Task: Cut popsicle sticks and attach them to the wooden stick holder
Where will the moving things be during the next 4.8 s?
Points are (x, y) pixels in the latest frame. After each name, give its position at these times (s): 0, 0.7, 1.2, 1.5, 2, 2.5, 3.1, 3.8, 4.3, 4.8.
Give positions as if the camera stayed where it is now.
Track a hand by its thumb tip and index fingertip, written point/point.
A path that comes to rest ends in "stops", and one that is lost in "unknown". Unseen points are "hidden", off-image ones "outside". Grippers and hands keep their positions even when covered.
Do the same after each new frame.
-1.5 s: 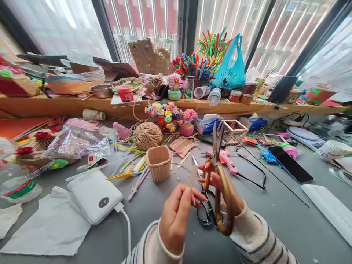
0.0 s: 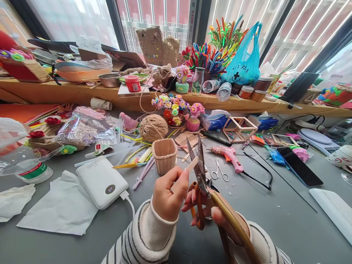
large orange-handled scissors: (206, 195) (205, 195) (205, 195) (204, 195) (202, 195) (198, 194) (221, 188) (285, 178) (289, 178) (288, 176)
popsicle stick: (190, 167) (191, 168) (190, 170) (190, 169) (190, 168) (185, 164) (174, 159) stops
left hand: (185, 173)/(184, 192) (188, 174)/(186, 194) (189, 175)/(186, 196) (188, 175)/(184, 196) (186, 172)/(183, 195) (181, 167)/(182, 186) (169, 165)/(171, 183) stops
right hand: (213, 212)/(194, 204) (207, 211)/(196, 203) (202, 213)/(196, 205) (202, 213)/(196, 205) (205, 230)/(189, 196) (199, 233)/(189, 192) (215, 204)/(209, 189) (282, 184)/(291, 189) (288, 180)/(297, 185) (291, 177)/(297, 175)

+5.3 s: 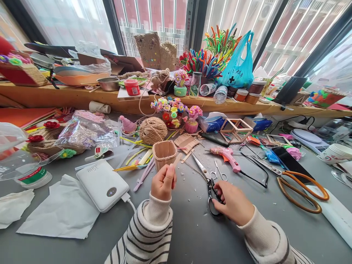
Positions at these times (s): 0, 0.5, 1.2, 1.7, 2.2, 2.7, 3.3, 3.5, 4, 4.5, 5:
black-handled scissors: (211, 186) (219, 183) (227, 181) (220, 184) (214, 184) (211, 183) (208, 182) stops
popsicle stick: (175, 161) (175, 162) (185, 149) (186, 153) (187, 156) (189, 157) (189, 157) (189, 157) (190, 158) stops
left hand: (172, 166)/(174, 182) (172, 166)/(173, 183) (182, 151)/(186, 163) (183, 156)/(184, 172) (185, 158)/(183, 173) (187, 159)/(184, 175) (187, 159)/(184, 174) (188, 160)/(184, 175) (189, 161)/(185, 175) stops
right hand: (214, 200)/(214, 194) (216, 190)/(221, 195) (223, 202)/(211, 204) (221, 208)/(211, 209) (219, 206)/(211, 209) (217, 204)/(209, 207) (215, 201)/(205, 201) (215, 199)/(209, 203) (214, 200)/(209, 203) (216, 198)/(208, 202) (211, 201)/(209, 204)

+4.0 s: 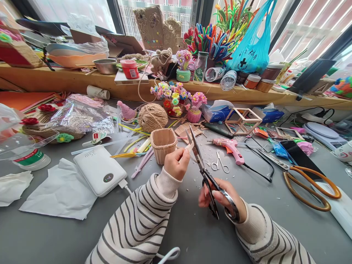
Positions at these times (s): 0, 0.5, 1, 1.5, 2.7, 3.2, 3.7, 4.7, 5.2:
left hand: (189, 150)/(183, 165) (189, 151)/(184, 166) (190, 152)/(185, 166) (190, 152)/(184, 166) (192, 154)/(186, 168) (192, 154)/(186, 168) (194, 155)/(187, 169) (197, 153)/(197, 160) (194, 152)/(195, 162)
right hand: (213, 192)/(207, 194) (215, 191)/(207, 193) (209, 193)/(207, 195) (211, 192)/(206, 195) (210, 195)/(207, 195) (219, 195)/(203, 192) (216, 195)/(200, 188) (202, 204)/(208, 192) (199, 207)/(205, 192)

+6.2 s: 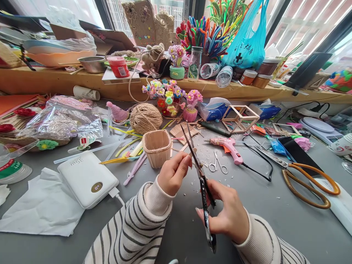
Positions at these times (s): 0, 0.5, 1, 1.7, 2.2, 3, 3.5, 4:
black-handled scissors: (203, 183) (202, 183) (203, 183) (201, 181) (203, 183) (207, 181) (201, 176) (202, 175)
right hand: (199, 213)/(203, 198) (194, 214)/(198, 193) (199, 212)/(203, 199) (196, 210)/(199, 193) (199, 210)/(202, 197) (201, 199)/(205, 194) (202, 182)/(203, 193) (200, 183)/(205, 192)

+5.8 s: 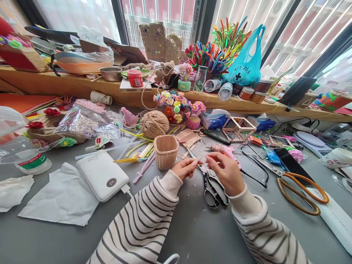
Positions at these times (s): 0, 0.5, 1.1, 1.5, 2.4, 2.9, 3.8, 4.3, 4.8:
popsicle stick: (198, 160) (198, 155) (175, 141) (178, 137) (180, 144) (180, 146) (182, 149) (178, 158) (195, 181)
wooden stick holder: (166, 152) (166, 152) (165, 150) (165, 150) (171, 159) stops
left hand: (199, 163)/(203, 165) (197, 169)/(192, 158) (176, 152)/(172, 145) (174, 147)/(171, 147) (180, 152)/(178, 147) (182, 156)/(178, 146) (179, 161)/(181, 164) (172, 160)/(175, 167) (185, 179)/(183, 192)
right hand: (208, 159)/(206, 160) (207, 149)/(207, 151) (175, 142)/(175, 143) (184, 137)/(183, 138) (179, 141)/(180, 143) (178, 143)/(180, 146) (188, 135)/(187, 143) (181, 148)/(185, 152) (202, 169)/(208, 185)

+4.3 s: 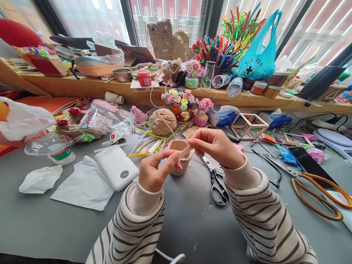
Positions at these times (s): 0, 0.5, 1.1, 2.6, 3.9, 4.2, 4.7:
black-handled scissors: (213, 175) (213, 175) (213, 175) (227, 177) (227, 190) (226, 190) (221, 187)
popsicle stick: (185, 152) (201, 176) (199, 182) (204, 163) (206, 157) stops
left hand: (179, 153)/(182, 161) (192, 173)/(189, 185) (199, 187)/(197, 183) (208, 165)/(204, 172) (208, 162)/(206, 168) (207, 162)/(208, 165) (206, 163)/(208, 169)
right hand: (187, 142)/(191, 147) (208, 165)/(214, 180) (204, 174)/(212, 185) (223, 180)/(225, 184) (224, 209)/(221, 203) (222, 208)/(218, 201) (223, 208)/(212, 200)

